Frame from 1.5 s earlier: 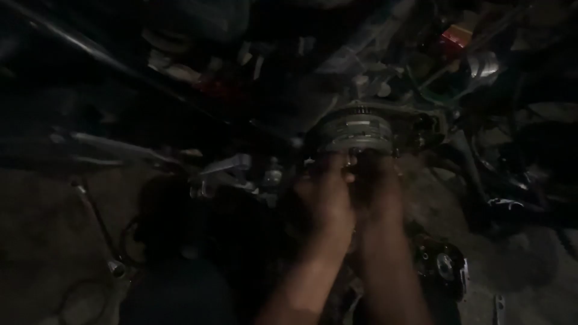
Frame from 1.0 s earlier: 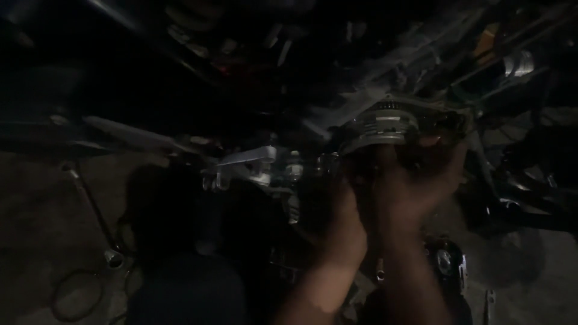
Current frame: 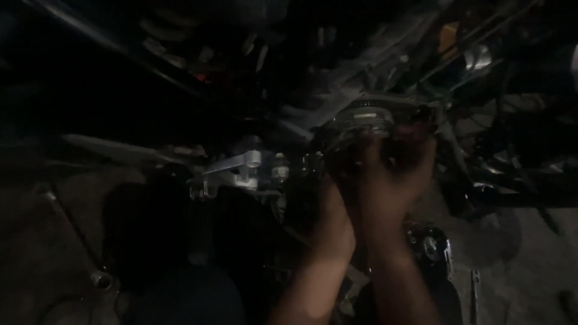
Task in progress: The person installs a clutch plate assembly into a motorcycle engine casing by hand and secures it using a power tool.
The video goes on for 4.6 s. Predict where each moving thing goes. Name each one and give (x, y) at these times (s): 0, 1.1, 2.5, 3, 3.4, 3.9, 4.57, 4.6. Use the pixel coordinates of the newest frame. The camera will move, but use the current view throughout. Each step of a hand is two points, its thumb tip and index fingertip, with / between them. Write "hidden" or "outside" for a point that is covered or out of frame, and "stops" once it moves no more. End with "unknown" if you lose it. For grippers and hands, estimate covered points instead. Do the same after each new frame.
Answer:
left hand: (335, 165)/(358, 147) (333, 159)/(360, 149) (335, 162)/(335, 168) (333, 165)/(341, 159) (334, 165)/(330, 169) (340, 166)/(337, 163) (353, 167)/(357, 163) (353, 168)/(359, 164)
right hand: (368, 137)/(394, 129) (365, 143)/(397, 139) (383, 145)/(414, 136) (389, 147)/(422, 134) (384, 152)/(424, 138) (390, 153)/(418, 138) (385, 160)/(394, 154) (384, 160)/(394, 154)

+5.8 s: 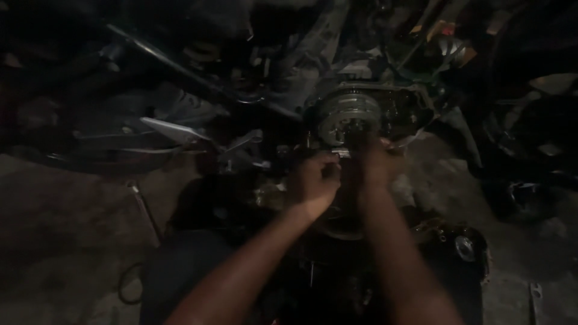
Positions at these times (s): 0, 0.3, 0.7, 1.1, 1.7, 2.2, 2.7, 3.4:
left hand: (337, 171)/(338, 160) (331, 181)/(332, 174) (313, 232)/(315, 227) (301, 255)/(296, 251) (303, 261)/(301, 256) (298, 229)/(295, 237) (260, 306)/(259, 292) (282, 267)/(281, 260)
right hand: (378, 138)/(377, 141) (360, 132)/(360, 131) (362, 129)/(350, 126) (355, 127)/(346, 120) (348, 125)/(334, 117) (336, 206)/(336, 201) outside (289, 307)/(281, 282)

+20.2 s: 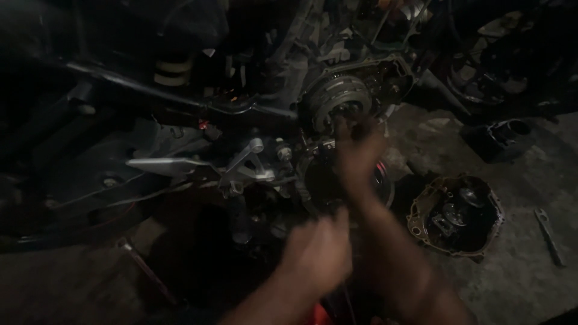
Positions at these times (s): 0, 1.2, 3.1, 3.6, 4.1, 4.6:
left hand: (338, 236)/(337, 201) (325, 169)/(326, 119) outside outside (372, 318)/(356, 299) (428, 254)/(425, 246)
right hand: (339, 121)/(354, 115) (342, 120)/(346, 121) (435, 221)/(426, 215) (447, 226)/(437, 220) (449, 229)/(438, 223) (433, 219)/(423, 215)

